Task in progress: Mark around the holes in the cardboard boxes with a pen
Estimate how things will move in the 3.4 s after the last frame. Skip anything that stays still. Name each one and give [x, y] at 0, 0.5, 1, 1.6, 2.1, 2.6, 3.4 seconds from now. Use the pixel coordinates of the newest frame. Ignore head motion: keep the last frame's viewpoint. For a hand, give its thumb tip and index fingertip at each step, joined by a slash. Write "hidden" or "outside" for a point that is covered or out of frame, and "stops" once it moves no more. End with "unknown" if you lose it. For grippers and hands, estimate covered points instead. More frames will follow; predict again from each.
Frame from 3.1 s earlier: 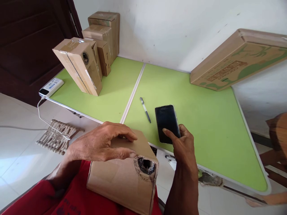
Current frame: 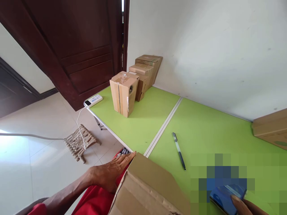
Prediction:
plain brown cardboard box with corner hole: [148, 190] [152, 191] [108, 113] [112, 109] stops
left hand: [125, 202]/[136, 153] [134, 209]/[146, 155] [106, 121]/[106, 120] [104, 123]/[86, 110] [156, 126]/[147, 108] [134, 133]/[128, 120] [131, 129]/[118, 113]

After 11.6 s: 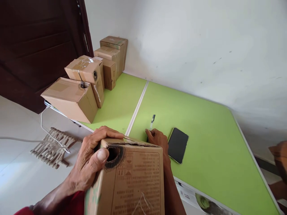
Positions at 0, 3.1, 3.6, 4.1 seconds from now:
black smartphone: [178, 145] hidden [200, 162] [200, 156]
black and white pen: [152, 124] [146, 128] stops
cardboard box with green print: [128, 179] [116, 204] [136, 201] [143, 198]
left hand: [108, 146]/[123, 140] [112, 149]/[128, 147] [119, 148]/[130, 146] [132, 153]/[137, 149]

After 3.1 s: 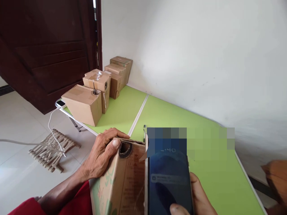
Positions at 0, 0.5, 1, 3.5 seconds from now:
black smartphone: hidden [190, 168] [192, 166] [180, 160]
cardboard box with green print: [121, 179] [150, 176] [170, 177] [224, 102]
left hand: [121, 136]/[130, 142] [125, 137]/[132, 142] [134, 145]/[137, 146] [195, 114]/[190, 104]

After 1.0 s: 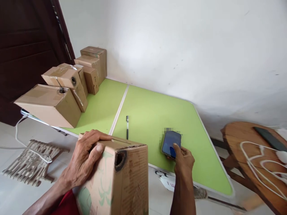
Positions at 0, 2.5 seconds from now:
black smartphone: [171, 144] [163, 141]
cardboard box with green print: [114, 178] [189, 83]
left hand: [104, 142]/[113, 141] [170, 98]/[165, 89]
right hand: [172, 142]/[178, 147] [196, 87]/[190, 91]

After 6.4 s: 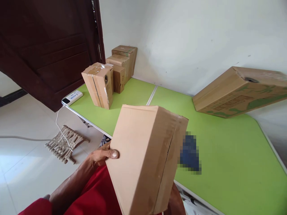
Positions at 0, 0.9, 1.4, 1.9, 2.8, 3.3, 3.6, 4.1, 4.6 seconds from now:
plain brown cardboard box with corner hole: [146, 158] [147, 158] [144, 159] [141, 155] [134, 153] [122, 146] [140, 160] [141, 159] [142, 177]
black and white pen: [154, 125] [154, 125] [154, 125] [154, 125] [155, 122] [153, 152] [160, 149] [177, 141] hidden
left hand: [117, 157]/[132, 140] [130, 177]/[130, 137] [131, 163]/[126, 130] [128, 155]/[123, 130] [122, 155]/[120, 127] [109, 144]/[111, 125] [130, 157]/[124, 129] [135, 136]/[132, 122] [135, 132]/[145, 131]

